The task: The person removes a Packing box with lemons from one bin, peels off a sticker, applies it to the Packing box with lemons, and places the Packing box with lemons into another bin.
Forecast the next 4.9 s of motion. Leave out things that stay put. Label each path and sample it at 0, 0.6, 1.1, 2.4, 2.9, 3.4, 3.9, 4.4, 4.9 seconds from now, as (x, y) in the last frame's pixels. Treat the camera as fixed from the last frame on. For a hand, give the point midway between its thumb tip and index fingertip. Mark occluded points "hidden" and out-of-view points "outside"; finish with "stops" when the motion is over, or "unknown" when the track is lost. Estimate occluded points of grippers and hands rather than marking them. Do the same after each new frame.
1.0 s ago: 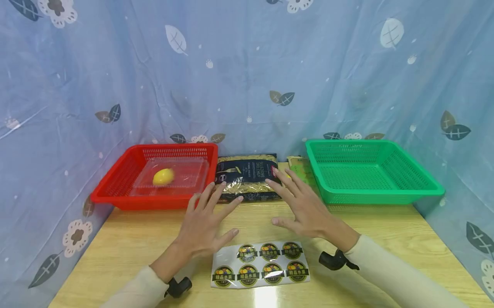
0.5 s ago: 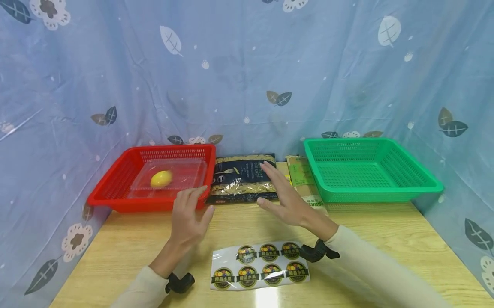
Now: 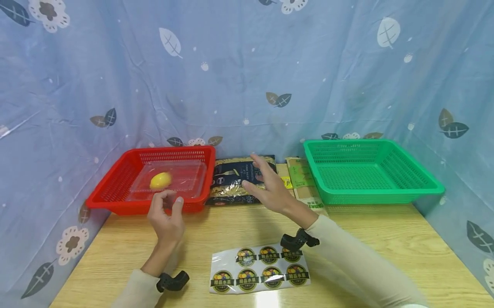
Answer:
clear plastic box with a lemon: (168, 180) (168, 180) (168, 180) (162, 178) (158, 178) (156, 177) (160, 169) (170, 162) (198, 166)
left hand: (175, 198) (159, 205) (156, 209) stops
right hand: (247, 166) (225, 157) (206, 160) (190, 171) (183, 174) (180, 172) (188, 153) (207, 144) (235, 150)

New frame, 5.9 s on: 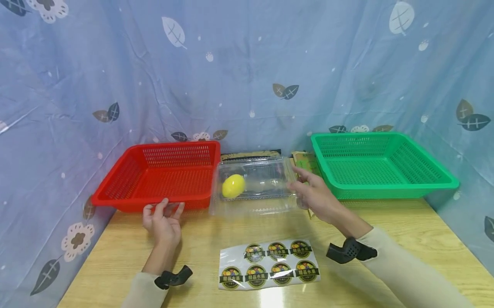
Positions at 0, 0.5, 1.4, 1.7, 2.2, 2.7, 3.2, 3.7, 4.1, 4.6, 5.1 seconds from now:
clear plastic box with a lemon: (255, 186) (259, 201) (261, 211) stops
left hand: (161, 202) (161, 201) (162, 201) (166, 207) (200, 236) (228, 263) (232, 268) (235, 266) (239, 262) stops
right hand: (292, 174) (295, 190) (296, 199) (299, 197) (309, 187) (281, 230) (259, 268) (256, 266) (252, 261) stops

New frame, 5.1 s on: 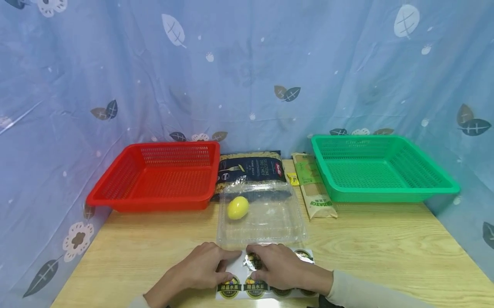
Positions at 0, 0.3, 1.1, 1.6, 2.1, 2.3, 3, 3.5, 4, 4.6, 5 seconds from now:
round black and gold sticker: (252, 261) (252, 261) (252, 261) (252, 261) (254, 261) (255, 261) (255, 262) (254, 262) (256, 263) (260, 254) (261, 240)
left hand: (239, 268) (239, 269) (239, 271) (239, 270) (239, 270) (239, 270) (238, 271) (237, 272) (234, 274) (245, 254) (254, 238)
right hand: (248, 267) (249, 270) (250, 269) (252, 266) (253, 268) (254, 268) (258, 268) (258, 264) (261, 263) (263, 252) (260, 233)

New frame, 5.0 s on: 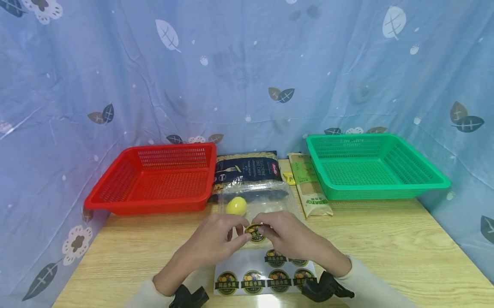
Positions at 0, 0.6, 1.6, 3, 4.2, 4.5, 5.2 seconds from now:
round black and gold sticker: (255, 233) (254, 210) (257, 204) (257, 207) (260, 205) stops
left hand: (251, 236) (247, 209) (252, 206) (250, 208) (218, 211) (218, 222) (228, 208)
right hand: (257, 231) (257, 210) (262, 204) (259, 208) (347, 157) (405, 156) (422, 192)

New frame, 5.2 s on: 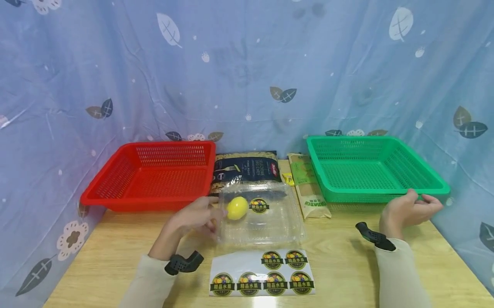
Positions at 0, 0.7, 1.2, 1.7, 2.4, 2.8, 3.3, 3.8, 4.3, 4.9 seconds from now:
clear plastic box with a lemon: (260, 214) (261, 213) (264, 207) (273, 190) (291, 161) (310, 144) (344, 142) (363, 147) (362, 168) (362, 172)
round black and gold sticker: (259, 205) (261, 204) (262, 199) (270, 182) (288, 150) (306, 135) (341, 130) (362, 136) (364, 161) (361, 165)
left hand: (225, 208) (225, 205) (225, 201) (233, 185) (252, 154) (268, 141) (302, 136) (331, 149) (339, 164) (338, 167)

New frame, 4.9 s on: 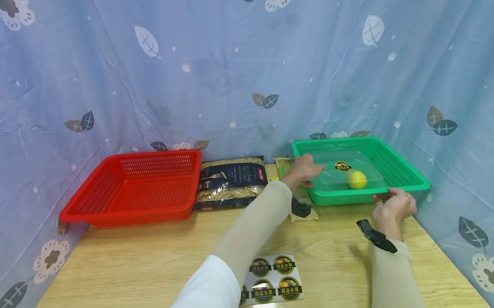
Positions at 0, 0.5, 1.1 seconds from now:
left hand: (322, 169) (301, 168) (262, 163)
right hand: (400, 192) (408, 195) (420, 182)

